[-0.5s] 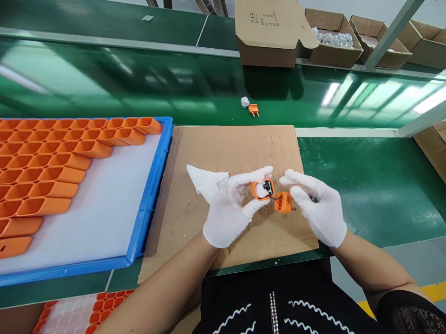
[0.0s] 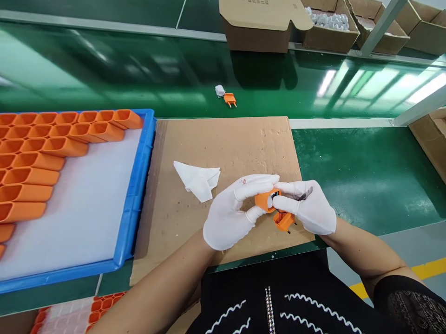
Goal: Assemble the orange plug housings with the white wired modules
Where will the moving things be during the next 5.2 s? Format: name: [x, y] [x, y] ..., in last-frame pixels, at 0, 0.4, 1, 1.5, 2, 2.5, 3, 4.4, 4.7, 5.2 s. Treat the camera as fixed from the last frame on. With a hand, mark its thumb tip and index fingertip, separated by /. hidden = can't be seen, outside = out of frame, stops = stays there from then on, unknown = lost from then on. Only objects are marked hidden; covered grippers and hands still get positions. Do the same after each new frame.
orange plug housing: [266, 199] [262, 191] [259, 187] [258, 191] [253, 187] [256, 198] [243, 185] [253, 195] stops
white wired module with orange plug: [279, 211] [269, 207] [278, 194] [270, 206] [260, 198] [263, 212] [254, 193] [260, 202] stops
metal tweezers: [301, 197] [293, 217] [288, 198] [284, 182] [337, 200] [276, 184] [311, 190] [294, 207] stops
left hand: [270, 206]/[276, 189] [266, 202]/[264, 179] [268, 194]/[265, 174] [262, 194]/[260, 175] [262, 194]/[265, 171] [273, 206]/[275, 186] [254, 189]/[254, 168] [260, 198]/[265, 178] stops
right hand: [266, 201]/[258, 191] [264, 198]/[262, 177] [272, 183]/[266, 174] [262, 189]/[268, 203] [307, 184]/[283, 168] [270, 187]/[263, 183] [285, 188]/[280, 180] [264, 210]/[263, 203] stops

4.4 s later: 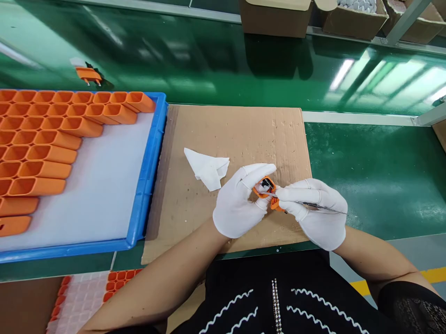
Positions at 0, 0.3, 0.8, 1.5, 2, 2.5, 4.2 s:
orange plug housing: [263, 187] [264, 188] [263, 186] [264, 184] [265, 182] [251, 171] [244, 71]
white wired module with orange plug: [270, 195] [270, 195] [270, 194] [273, 192] [272, 192] [243, 152] [250, 77]
metal tweezers: [308, 204] [308, 205] [308, 204] [316, 189] [323, 184] [333, 176] [258, 184]
left hand: [269, 191]/[277, 171] [267, 191]/[278, 171] [267, 190]/[277, 171] [264, 187]/[274, 165] [274, 191]/[274, 169] [247, 153]/[263, 165] [259, 73]/[251, 70]
right hand: [275, 204]/[278, 197] [274, 204]/[275, 199] [274, 203]/[275, 196] [287, 189]/[287, 185] [298, 179]/[299, 171] [306, 167]/[298, 157] [270, 192]/[267, 192]

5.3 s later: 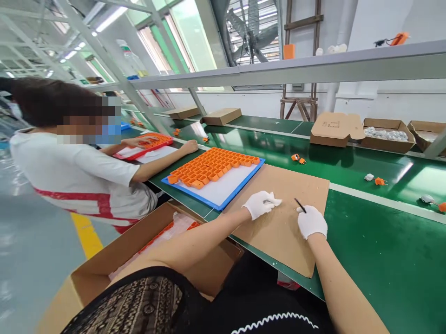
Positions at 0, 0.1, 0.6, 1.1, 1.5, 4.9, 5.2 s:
metal tweezers: [300, 205] [312, 203] [314, 204] [316, 205] [314, 206] hidden hidden
white cloth: [274, 199] [285, 216] [291, 194] [299, 179] [283, 198] stops
left hand: [281, 208]/[281, 207] [289, 225]/[290, 226] [296, 196]/[298, 198] [303, 184]/[303, 181] [282, 188]/[282, 192] unknown
right hand: [298, 210]/[298, 211] [304, 206]/[306, 208] [309, 213]/[306, 212] [311, 203]/[308, 209] [310, 204]/[308, 205] unknown

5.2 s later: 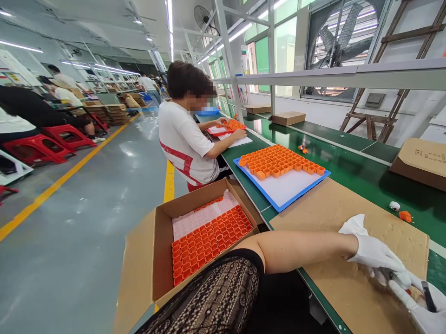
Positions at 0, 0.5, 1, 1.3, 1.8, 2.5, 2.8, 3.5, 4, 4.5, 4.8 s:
metal tweezers: hidden [432, 295] [427, 281] [423, 285] [409, 291] [406, 298] [405, 302] outside outside [432, 308] [421, 311]
orange plug housing: hidden hidden [347, 202] [377, 244] [367, 240] [369, 250] [367, 251] [375, 255] [377, 253] [375, 256] [374, 260]
white wired module with orange plug: hidden [403, 292] [407, 270] [410, 267] [400, 256] [408, 257] [403, 257] [424, 263] [418, 261] [414, 257] [408, 255]

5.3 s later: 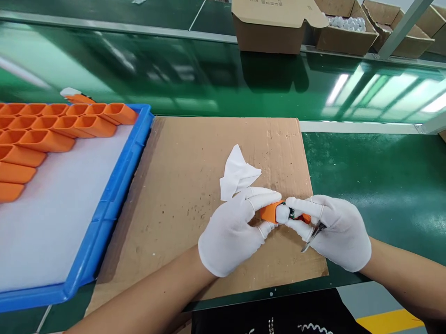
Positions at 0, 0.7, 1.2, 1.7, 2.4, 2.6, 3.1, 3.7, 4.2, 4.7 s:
metal tweezers: [313, 237] hidden hidden [315, 199] [336, 202] [325, 229] [322, 212] [319, 193] [306, 209] [304, 207]
orange plug housing: [272, 212] [274, 205] [286, 232] [283, 226] [281, 220] [279, 216] [281, 222] [281, 213] [285, 232] [282, 233]
white wired module with orange plug: [289, 214] [288, 207] [299, 249] [301, 238] [299, 226] [289, 234] [291, 235] [297, 227] hidden hidden
left hand: [270, 212]/[281, 200] [280, 213]/[281, 197] [291, 228]/[307, 223] [297, 243]/[293, 197] [285, 220]/[297, 204] [282, 215]/[291, 199] [271, 213]/[291, 201] [280, 215]/[291, 193] [306, 239]/[306, 206] [306, 238]/[302, 217]
right hand: [289, 211]/[283, 207] [295, 212]/[285, 187] [279, 248]/[277, 237] [280, 230]/[285, 232] [287, 219]/[286, 211] [291, 217]/[286, 211] [284, 223]/[285, 187] [286, 211]/[280, 187] [279, 232]/[288, 223] [276, 233]/[288, 223]

